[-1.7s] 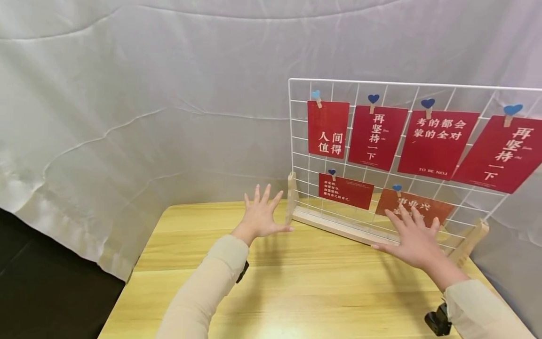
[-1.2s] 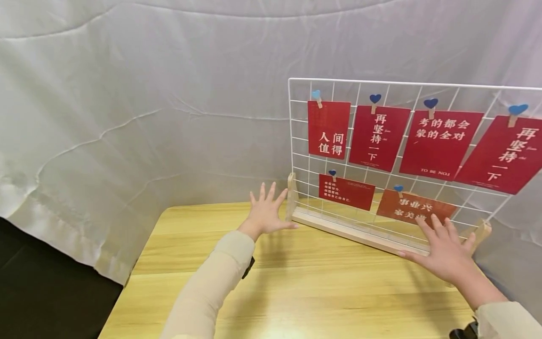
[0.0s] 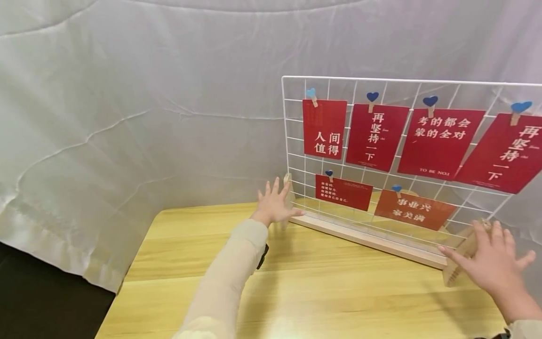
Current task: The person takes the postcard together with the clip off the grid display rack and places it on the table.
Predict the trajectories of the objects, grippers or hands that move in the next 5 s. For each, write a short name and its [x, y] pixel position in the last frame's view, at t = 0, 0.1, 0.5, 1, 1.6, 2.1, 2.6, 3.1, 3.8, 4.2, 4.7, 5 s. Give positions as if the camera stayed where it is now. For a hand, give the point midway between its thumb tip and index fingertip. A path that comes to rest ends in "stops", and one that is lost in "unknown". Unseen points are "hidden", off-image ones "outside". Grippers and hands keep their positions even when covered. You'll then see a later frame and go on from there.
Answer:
left hand: [299, 195] [299, 193] [301, 187] [302, 184] [300, 184] stops

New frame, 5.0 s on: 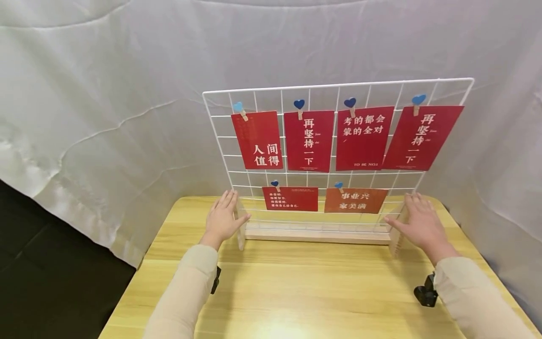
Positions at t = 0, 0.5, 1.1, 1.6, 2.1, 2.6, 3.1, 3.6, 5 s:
left hand: [245, 203] [244, 203] [243, 201] [239, 195] [241, 183] [241, 168] [240, 149] [237, 132] [246, 104]
right hand: [398, 205] [397, 205] [398, 206] [385, 209] [355, 206] [333, 199] [319, 186] [309, 174] [282, 161]

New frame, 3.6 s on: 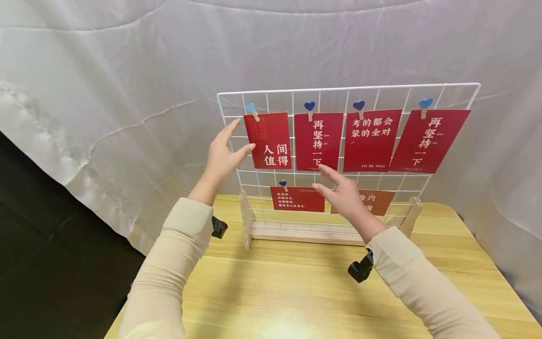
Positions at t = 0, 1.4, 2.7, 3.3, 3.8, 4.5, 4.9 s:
red postcard reading 人间值得: [269, 141] [269, 141] [266, 144] [266, 147] [271, 154] [281, 171] [287, 182]
light blue heart clip: [252, 111] [252, 109] [255, 112] [254, 113] [254, 111] [250, 132] [246, 150]
left hand: [249, 132] [258, 106] [254, 103] [252, 104] [251, 104] [246, 126] [244, 144]
right hand: [317, 174] [291, 161] [285, 158] [285, 157] [290, 165] [300, 181] [307, 192]

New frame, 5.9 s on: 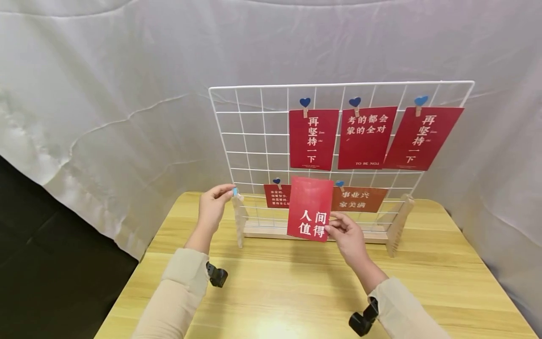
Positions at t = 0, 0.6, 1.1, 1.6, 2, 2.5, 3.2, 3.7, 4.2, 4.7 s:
red postcard reading 人间值得: [310, 209] [330, 227] [349, 242] [369, 258] [376, 271] [385, 280] [392, 284] stops
light blue heart clip: [237, 194] [233, 214] [229, 232] [227, 250] [223, 258] [226, 267] [230, 271] stops
left hand: [236, 189] [231, 210] [229, 226] [225, 245] [224, 252] [225, 262] [228, 267] [229, 266] [228, 263] [225, 253]
right hand: [329, 219] [349, 237] [368, 251] [387, 267] [395, 280] [405, 287] [414, 290] [418, 292] [419, 291] [411, 279]

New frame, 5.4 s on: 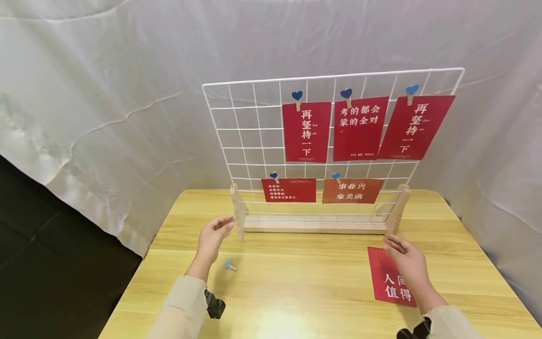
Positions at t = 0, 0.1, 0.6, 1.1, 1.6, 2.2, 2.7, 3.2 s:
left hand: [235, 220] [237, 215] [250, 193] [265, 162] [273, 133] [285, 104] [296, 95] [300, 90]
right hand: [388, 240] [385, 235] [366, 210] [347, 181] [338, 157] [332, 141] [330, 137] [328, 132]

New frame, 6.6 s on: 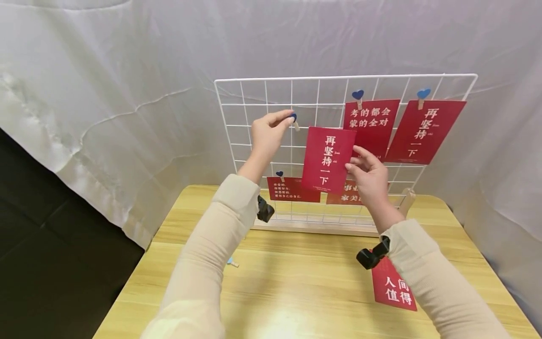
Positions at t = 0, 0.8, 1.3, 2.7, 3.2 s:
red postcard reading 再坚持一下: [328, 160] [338, 191] [345, 207] [345, 251] [348, 258]
dark blue heart clip: [294, 121] [284, 163] [278, 183] [248, 228] [236, 241]
left hand: [295, 114] [285, 157] [278, 179] [250, 225] [238, 237]
right hand: [351, 156] [361, 187] [368, 206] [366, 243] [367, 249]

